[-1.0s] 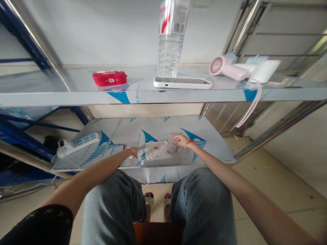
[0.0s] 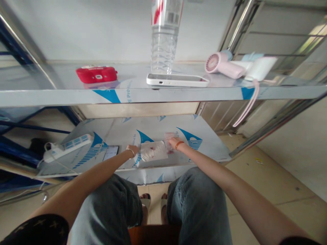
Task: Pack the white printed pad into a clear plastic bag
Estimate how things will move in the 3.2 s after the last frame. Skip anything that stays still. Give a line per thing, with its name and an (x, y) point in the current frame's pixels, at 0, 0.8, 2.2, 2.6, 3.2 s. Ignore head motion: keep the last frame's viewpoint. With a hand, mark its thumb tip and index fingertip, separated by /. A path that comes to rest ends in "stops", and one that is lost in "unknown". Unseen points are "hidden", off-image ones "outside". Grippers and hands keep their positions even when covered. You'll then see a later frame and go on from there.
left hand: (137, 155)/(138, 152) (148, 137)/(151, 137) (149, 138)/(151, 142) (149, 135)/(148, 138) (144, 134)/(143, 135)
right hand: (173, 144)/(170, 145) (149, 136)/(149, 140) stops

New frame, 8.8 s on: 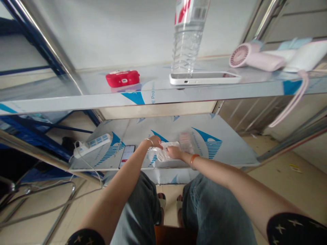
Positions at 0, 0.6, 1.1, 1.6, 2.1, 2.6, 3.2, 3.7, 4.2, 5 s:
left hand: (161, 149)/(161, 145) (164, 142)/(163, 138) (163, 143)/(161, 139) (161, 145)/(160, 140) stops

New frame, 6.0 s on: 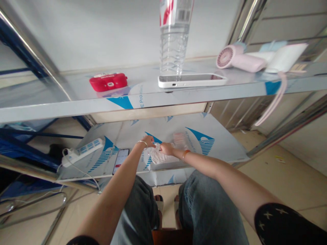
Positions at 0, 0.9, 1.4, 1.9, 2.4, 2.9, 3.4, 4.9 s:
right hand: (161, 150)/(161, 150) (158, 147)/(155, 143) (159, 144)/(157, 143) (160, 142)/(156, 140) stops

